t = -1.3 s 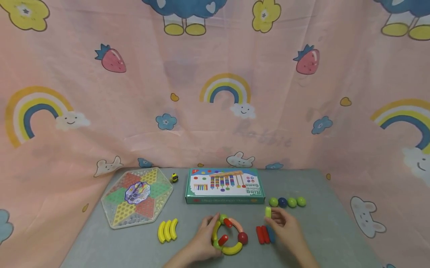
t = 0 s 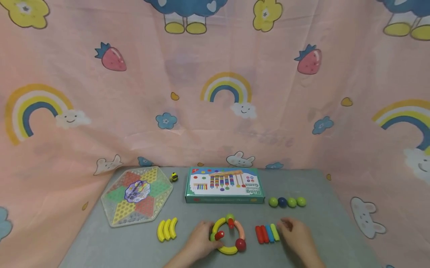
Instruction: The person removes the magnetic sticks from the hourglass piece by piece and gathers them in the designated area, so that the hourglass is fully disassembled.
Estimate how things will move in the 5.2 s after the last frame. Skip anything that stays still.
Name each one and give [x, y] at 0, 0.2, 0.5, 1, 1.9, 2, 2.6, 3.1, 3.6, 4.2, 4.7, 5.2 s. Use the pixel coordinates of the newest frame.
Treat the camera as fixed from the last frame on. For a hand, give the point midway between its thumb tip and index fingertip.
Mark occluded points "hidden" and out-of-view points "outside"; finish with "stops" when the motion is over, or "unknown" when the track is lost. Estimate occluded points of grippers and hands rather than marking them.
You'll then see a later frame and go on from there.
red straight magnetic stick: [231, 223] [232, 224] [234, 225] [236, 226] [243, 220] [245, 219] [263, 214] [282, 219] [279, 229] stops
red straight magnetic stick: [219, 235] [219, 233] [219, 231] [220, 230] [219, 228] [219, 227] [219, 225] [220, 224] [223, 220] [229, 219] [230, 220] [234, 221]
pink curved magnetic stick: [240, 229] [241, 231] [243, 234] [243, 240] [242, 244] [242, 243] [238, 250] [238, 251] [230, 254] [227, 255] [224, 253] [221, 252]
yellow curved magnetic stick: [218, 223] [220, 222] [223, 221] [226, 221] [228, 222] [228, 221] [232, 224] [232, 225] [238, 228] [240, 233] [242, 235] [241, 244]
yellow curved magnetic stick: [227, 250] [226, 250] [223, 249] [223, 249] [221, 248] [220, 248] [216, 240] [215, 235] [215, 229] [218, 225] [219, 224] [223, 223]
red magnetic ball: [241, 244] [240, 246] [238, 249] [237, 251] [232, 253] [231, 253] [224, 253] [220, 248] [216, 244] [214, 239] [213, 237] [213, 233]
green magnetic ball: [230, 218] [232, 219] [236, 221] [238, 222] [240, 228] [240, 227] [242, 234] [242, 237] [241, 244] [240, 250] [238, 251] [233, 254]
green magnetic ball: [214, 237] [214, 236] [214, 232] [216, 231] [216, 229] [216, 228] [217, 225] [218, 224] [225, 222] [231, 223] [234, 223] [236, 225]
right hand: [284, 221] [280, 217] [270, 216] [247, 222] [245, 221] [248, 219] [266, 215] [285, 219] [284, 226] [283, 219] [262, 217] [238, 221]

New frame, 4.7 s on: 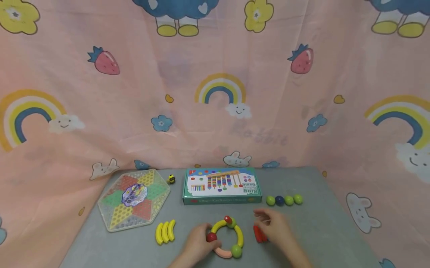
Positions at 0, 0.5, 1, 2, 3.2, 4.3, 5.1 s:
red straight magnetic stick: [228, 220] [232, 221] [236, 218] [278, 212] hidden [282, 228] [282, 228]
pink curved magnetic stick: [222, 253] [220, 252] [218, 250] [213, 240] [214, 244] [206, 242] [181, 226]
yellow curved magnetic stick: [240, 234] [240, 244] [239, 244] [238, 252] stops
yellow curved magnetic stick: [218, 225] [221, 224] [224, 223] [231, 226] stops
red magnetic ball: [212, 237] [212, 233] [213, 230] [218, 227] stops
green magnetic ball: [236, 251] [231, 254] [229, 254] [223, 256] stops
green magnetic ball: [232, 223] [234, 225] [237, 228] [241, 235] stops
left hand: [223, 233] [224, 232] [224, 230] [225, 237] [226, 246] [219, 242] [193, 225]
right hand: [259, 216] [235, 221] [237, 218] [279, 211] [274, 216] [242, 233] [245, 234]

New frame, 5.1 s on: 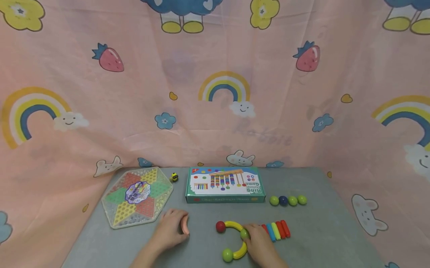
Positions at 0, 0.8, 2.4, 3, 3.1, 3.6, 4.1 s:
yellow curved magnetic stick: [241, 252] [241, 252] [211, 241] [209, 236] [210, 234] [211, 228] hidden
yellow curved magnetic stick: [234, 225] [234, 225] [234, 241] [229, 249] [231, 248] [231, 251] [231, 256]
red magnetic ball: [220, 227] [220, 227] [232, 227] [234, 234] [234, 234] [240, 237] [252, 220]
green magnetic ball: [228, 255] [227, 255] [213, 225] [216, 223] [216, 223] [216, 222] [217, 220]
green magnetic ball: [245, 234] [244, 234] [220, 254] [215, 252] [214, 248] stops
left hand: [196, 224] [200, 225] [219, 227] [227, 232] [231, 242] [234, 254] [233, 245]
right hand: [248, 234] [248, 234] [234, 257] [238, 237] [239, 237] [243, 236] [257, 219]

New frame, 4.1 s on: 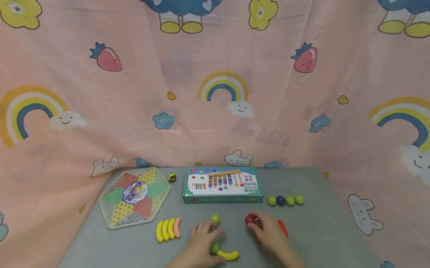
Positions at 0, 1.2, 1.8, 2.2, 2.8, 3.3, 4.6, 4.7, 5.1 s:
red magnetic ball: [250, 220] [306, 196] [310, 197] [309, 198] stops
green magnetic ball: [215, 220] [225, 219] [225, 219] [225, 220] [225, 220] [225, 220] stops
left hand: [231, 245] [223, 236] [223, 236] [223, 237] [225, 242] stops
right hand: [255, 219] [311, 193] [316, 194] [313, 196] [306, 190] [278, 194] [231, 224] [230, 224] [231, 221]

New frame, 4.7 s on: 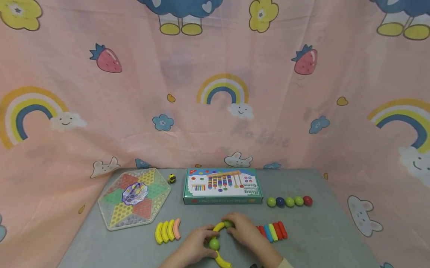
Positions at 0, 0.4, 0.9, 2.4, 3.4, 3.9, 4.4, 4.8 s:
yellow curved magnetic stick: [219, 226] [219, 228] [218, 230] [232, 225] [234, 226] [235, 226] [233, 226] [232, 230]
yellow curved magnetic stick: [222, 262] [222, 262] [221, 262] [214, 247] [215, 246] [215, 246] [215, 248] [212, 246]
green magnetic ball: [228, 223] [228, 221] [237, 216] [319, 194] [317, 200] stops
green magnetic ball: [214, 244] [215, 244] [214, 245] [220, 232] stops
right hand: [230, 225] [230, 222] [240, 214] [322, 190] [326, 196] [271, 200] [236, 226] [237, 230]

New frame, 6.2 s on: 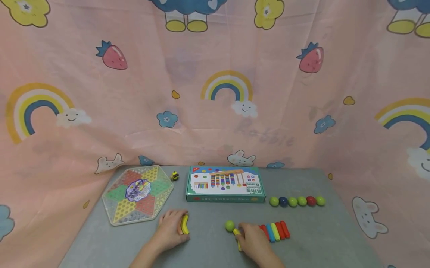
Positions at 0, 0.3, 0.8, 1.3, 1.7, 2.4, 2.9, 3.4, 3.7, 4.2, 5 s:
yellow curved magnetic stick: [238, 238] [238, 241] [230, 243] [226, 235] [226, 238] [222, 233] [209, 223] [192, 220] [189, 223] [192, 231] [192, 231]
green magnetic ball: [230, 226] [228, 227] [238, 230] [235, 237] [235, 237] [238, 237] [237, 237] [237, 237] [237, 237] [266, 214] hidden
left hand: [197, 223] [209, 223] [218, 230] [232, 236] [233, 238] [231, 231] [219, 223] [203, 220] [200, 224] [212, 224] unknown
right hand: [243, 231] [235, 223] [239, 230] [237, 236] [238, 236] [240, 236] [240, 236] [240, 236] [240, 236] [269, 211] unknown

